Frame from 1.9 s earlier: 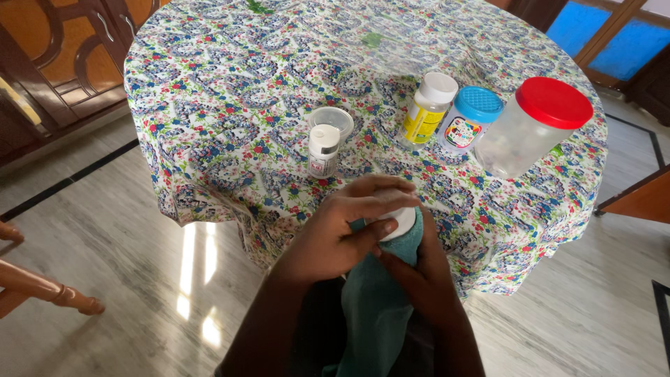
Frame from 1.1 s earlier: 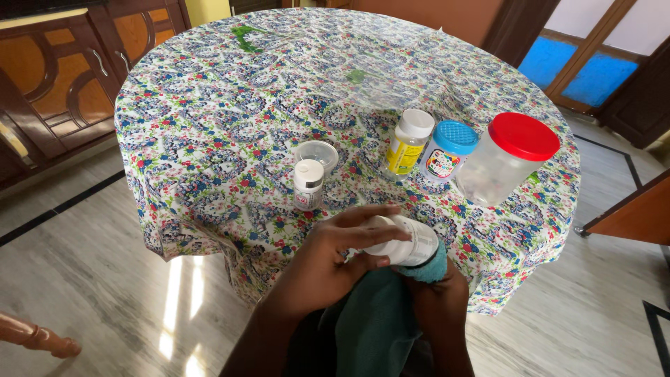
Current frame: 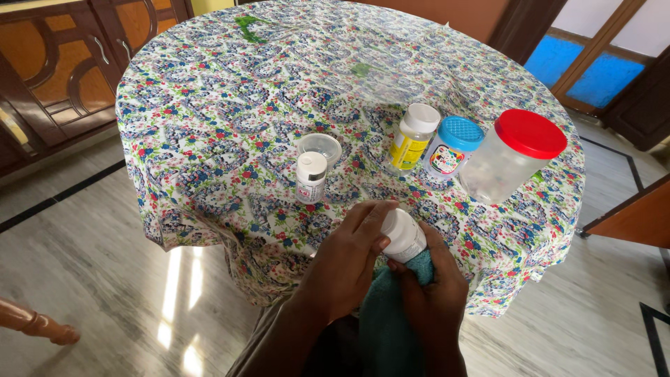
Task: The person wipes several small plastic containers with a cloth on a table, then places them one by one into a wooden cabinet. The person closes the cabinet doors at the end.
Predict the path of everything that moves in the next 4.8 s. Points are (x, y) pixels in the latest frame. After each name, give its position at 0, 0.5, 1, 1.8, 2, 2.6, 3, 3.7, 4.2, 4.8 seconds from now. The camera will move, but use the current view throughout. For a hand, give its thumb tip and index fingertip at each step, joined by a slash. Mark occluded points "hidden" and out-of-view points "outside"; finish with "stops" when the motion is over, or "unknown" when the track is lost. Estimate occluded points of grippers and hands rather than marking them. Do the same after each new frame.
white plastic supplement bottle: (405, 240) (395, 238) (400, 238) (419, 230) (424, 232) (397, 220) (371, 218) (368, 226) (372, 225) (374, 220)
small white bottle cap: (390, 222) (365, 228) (365, 233) (350, 224) (356, 225) (347, 195) stops
teal cloth: (389, 314) (390, 314) (396, 320) (399, 316) (396, 317) (379, 325) (402, 292) (390, 303) (390, 299) (395, 300)
left hand: (381, 240)/(394, 201) (383, 227)/(358, 208) (384, 242)/(379, 213) (367, 235)/(352, 209) (369, 240)/(350, 218) (419, 252)/(405, 199) (385, 238)/(379, 187) (379, 242)/(383, 200) (385, 266)/(372, 192) (396, 245)/(366, 188)
right hand: (393, 260)/(423, 224) (397, 261)/(427, 228) (407, 262)/(432, 228) (408, 252)/(441, 232) (408, 254)/(436, 236) (393, 261)/(408, 232) (449, 243)/(480, 219) (412, 246)/(420, 224) (426, 238)/(437, 220) (436, 241)/(450, 223)

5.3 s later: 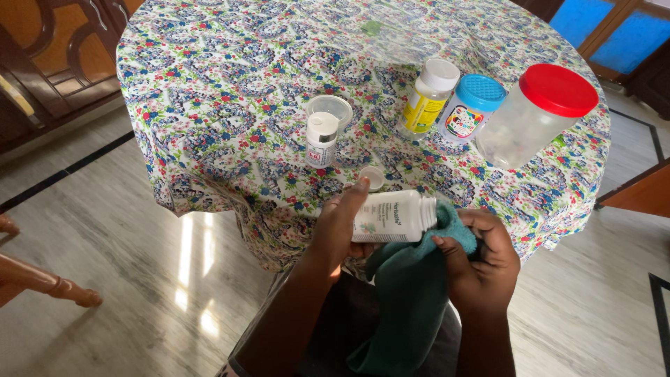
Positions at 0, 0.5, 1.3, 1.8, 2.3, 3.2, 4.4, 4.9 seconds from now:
white plastic supplement bottle: (390, 217) (392, 216) (435, 205) (435, 196) stops
small white bottle cap: (371, 178) (371, 178) (362, 218) (359, 234) (359, 237) (356, 227) (336, 212) (328, 212)
teal cloth: (414, 285) (406, 287) (427, 284) (412, 282) (369, 282) (362, 297) (395, 194) (377, 200)
left hand: (362, 183)/(376, 204) (361, 187)/(384, 208) (380, 234)/(356, 196) (379, 241)/(369, 212) (378, 263)/(377, 200) (385, 252)/(388, 217) (365, 225)/(355, 193) (356, 221)/(346, 192)
right hand: (440, 235)/(459, 220) (446, 232)/(460, 200) (420, 199)/(449, 192) (451, 237)/(460, 223) (391, 263)/(380, 243) (377, 260)/(412, 224) (446, 116)/(468, 93) (380, 205)/(411, 155)

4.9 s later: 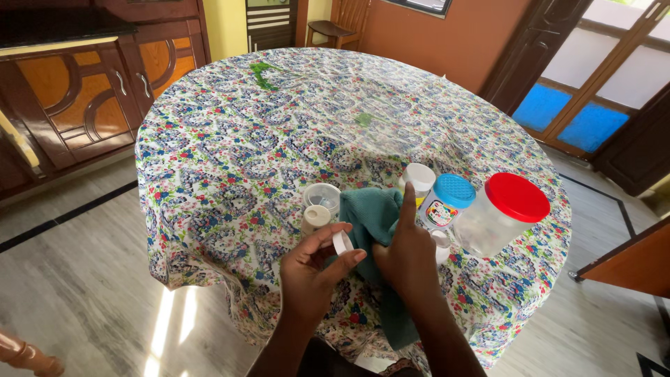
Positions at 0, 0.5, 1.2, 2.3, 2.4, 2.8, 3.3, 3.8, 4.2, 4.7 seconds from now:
white plastic supplement bottle: (441, 247) (441, 247) (441, 247) (441, 247) (441, 247) (412, 254) (418, 255) (416, 256) stops
small white bottle cap: (342, 244) (326, 235) (333, 250) (400, 262) (425, 255) (419, 243) (425, 244) (422, 247) stops
teal cloth: (377, 236) (398, 167) (343, 157) (312, 159) stops
left hand: (358, 255)/(348, 228) (342, 244)/(331, 216) (345, 257)/(332, 234) (395, 263)/(388, 237) (401, 261)/(392, 233) (422, 270)/(406, 238) (428, 271)/(413, 244) (427, 272)/(414, 244) (423, 271)/(410, 236) (421, 265)/(411, 246)
right hand: (379, 241)/(405, 194) (456, 106)/(465, 90) (385, 160)/(378, 149) (393, 280)/(404, 249) (415, 270)/(435, 246) (414, 256)/(430, 233) (418, 253)/(427, 235) (421, 247)/(432, 233) (416, 261)/(428, 227) (413, 253)/(438, 241)

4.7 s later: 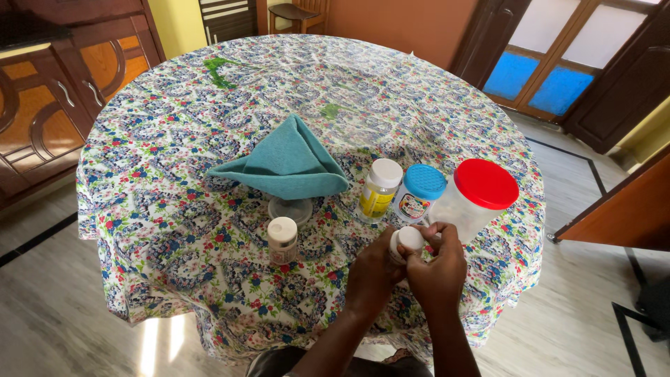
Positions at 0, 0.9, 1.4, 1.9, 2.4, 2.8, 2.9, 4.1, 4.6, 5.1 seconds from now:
white plastic supplement bottle: (400, 251) outside stops
small white bottle cap: (409, 239) (404, 225) stops
large clear jar with red lid: (472, 201) (472, 201) (411, 156) (409, 128) (430, 40) (609, 12) outside outside outside outside
left hand: (413, 258)/(401, 240) (394, 244)/(383, 204) (416, 189)/(411, 124) (395, 182)/(417, 86) (421, 139)/(421, 1) (601, 132)/outside outside outside outside outside
right hand: (404, 246)/(429, 231) (434, 234)/(461, 218) (417, 202)/(473, 168) (393, 195)/(446, 168) (410, 168)/(489, 115) (515, 210)/(648, 141) (659, 269)/outside unknown

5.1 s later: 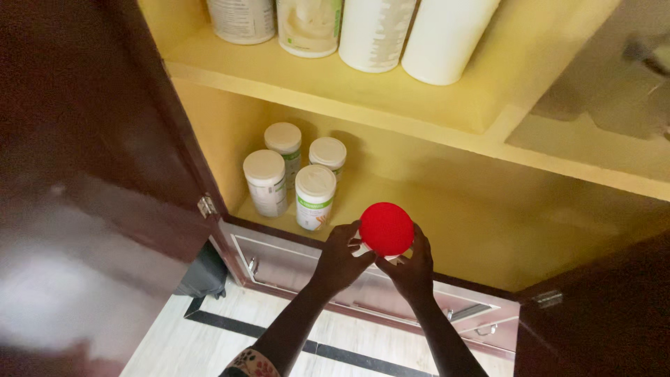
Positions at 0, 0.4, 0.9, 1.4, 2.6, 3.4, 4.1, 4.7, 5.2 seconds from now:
large clear jar with red lid: (384, 235) (372, 185) (364, 180) (386, 165) stops
left hand: (375, 255)/(358, 220) (367, 221)/(357, 206) (364, 227)/(356, 212) (366, 240)/(367, 220) outside unknown
right hand: (376, 259)/(412, 225) (364, 208)/(395, 191) (358, 203)/(386, 185) (385, 222)/(404, 208) unknown

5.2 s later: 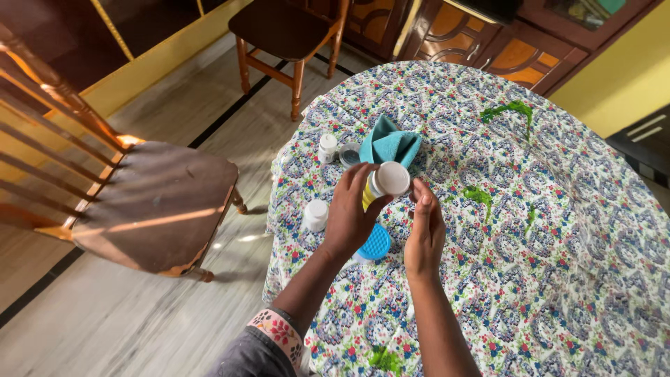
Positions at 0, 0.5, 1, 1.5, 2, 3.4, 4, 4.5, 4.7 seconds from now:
yellow-labelled bottle with white lid: (385, 185) (274, 289) outside hidden hidden hidden hidden hidden hidden
left hand: (390, 197)/(374, 166) (278, 294)/(232, 250) outside unknown
right hand: (428, 200)/(417, 181) (339, 272)/(323, 240) outside unknown

